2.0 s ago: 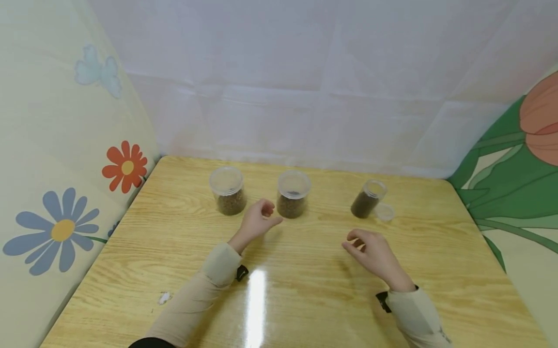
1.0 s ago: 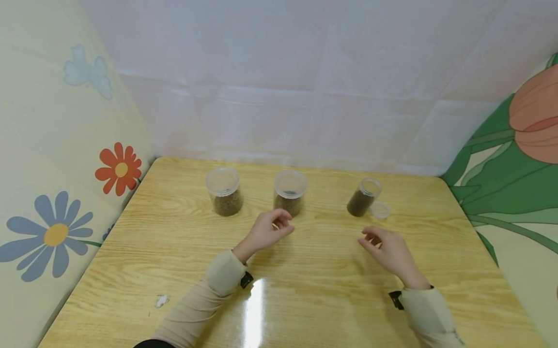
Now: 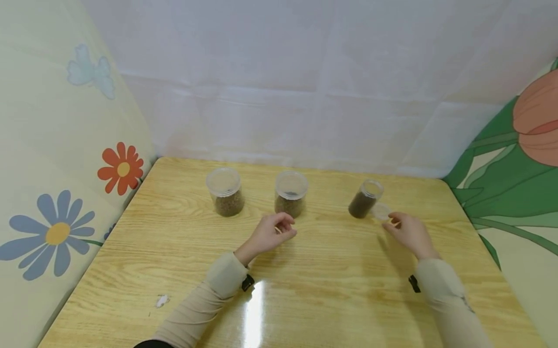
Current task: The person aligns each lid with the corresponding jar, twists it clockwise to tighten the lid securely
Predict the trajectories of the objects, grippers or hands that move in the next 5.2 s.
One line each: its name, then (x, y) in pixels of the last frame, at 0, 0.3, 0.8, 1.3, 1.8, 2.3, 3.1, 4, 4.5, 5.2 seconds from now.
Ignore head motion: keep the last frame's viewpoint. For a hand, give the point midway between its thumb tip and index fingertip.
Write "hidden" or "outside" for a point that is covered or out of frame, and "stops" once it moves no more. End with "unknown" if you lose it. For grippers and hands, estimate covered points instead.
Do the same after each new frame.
left hand: (298, 231) (305, 236) (316, 238) (331, 234) (352, 208) (359, 201) (370, 200) stops
right hand: (391, 222) (392, 217) (391, 214) (388, 214) (390, 213) (392, 215) (395, 216) (392, 212) (383, 209) (380, 209)

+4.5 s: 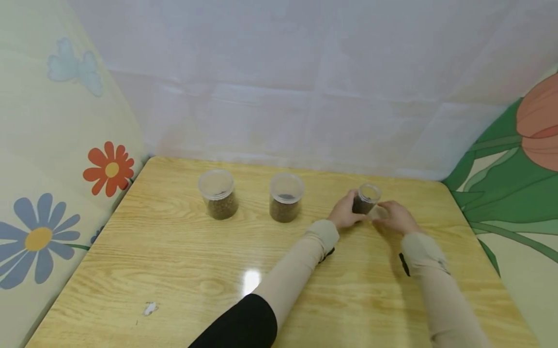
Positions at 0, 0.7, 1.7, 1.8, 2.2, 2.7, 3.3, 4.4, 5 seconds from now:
narrow clear jar with dark contents: (365, 201) (365, 201) (362, 204) (362, 205) (360, 206) (359, 208) (356, 211) (347, 217) (343, 221)
small clear plastic lid: (378, 214) (378, 213) (382, 214) (383, 214) (386, 215) (389, 216) (390, 217) (385, 220) (382, 222)
left hand: (368, 205) (369, 204) (365, 208) (365, 209) (363, 211) (361, 213) (358, 219) (350, 226) (346, 231)
right hand: (381, 213) (378, 212) (387, 213) (388, 213) (389, 213) (392, 214) (393, 214) (388, 218) (383, 220)

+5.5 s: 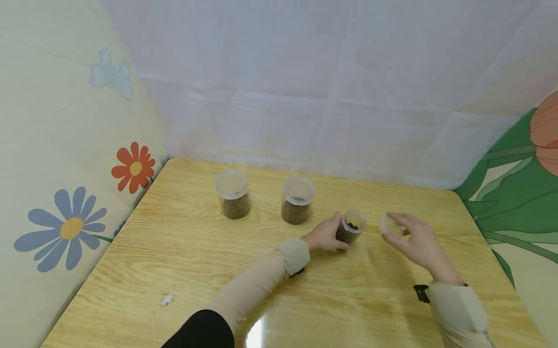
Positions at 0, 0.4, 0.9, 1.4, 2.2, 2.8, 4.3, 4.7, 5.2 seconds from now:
narrow clear jar with dark contents: (350, 228) (348, 230) (345, 233) (340, 236) (332, 240) (327, 243) (316, 248) (314, 249) (310, 250)
small clear plastic lid: (390, 226) (383, 229) (378, 232) (374, 234) (371, 235) (367, 239) (352, 245) stops
left hand: (352, 238) (350, 239) (347, 242) (343, 245) (336, 249) (330, 253) (321, 256) (318, 257) (314, 258)
right hand: (390, 225) (381, 229) (375, 232) (372, 233) (369, 234) (364, 238) (350, 245) stops

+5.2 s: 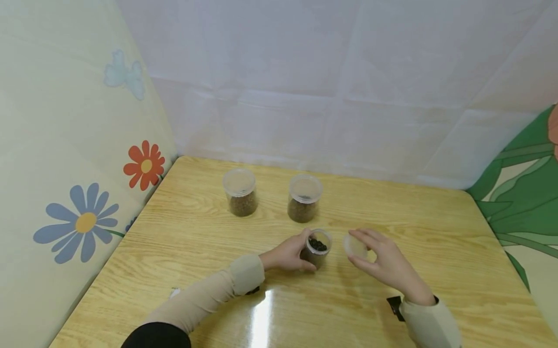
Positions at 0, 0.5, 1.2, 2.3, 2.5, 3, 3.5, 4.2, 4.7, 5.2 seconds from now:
small clear plastic lid: (355, 246) (355, 248) (353, 247) (344, 244) (344, 244) (342, 244) (340, 243) (337, 243) (331, 243) (328, 243)
left hand: (320, 257) (317, 257) (311, 258) stops
right hand: (353, 246) (352, 247) (350, 247) (342, 245) (342, 244) (340, 244) (339, 243) (335, 244) (329, 244) (327, 244)

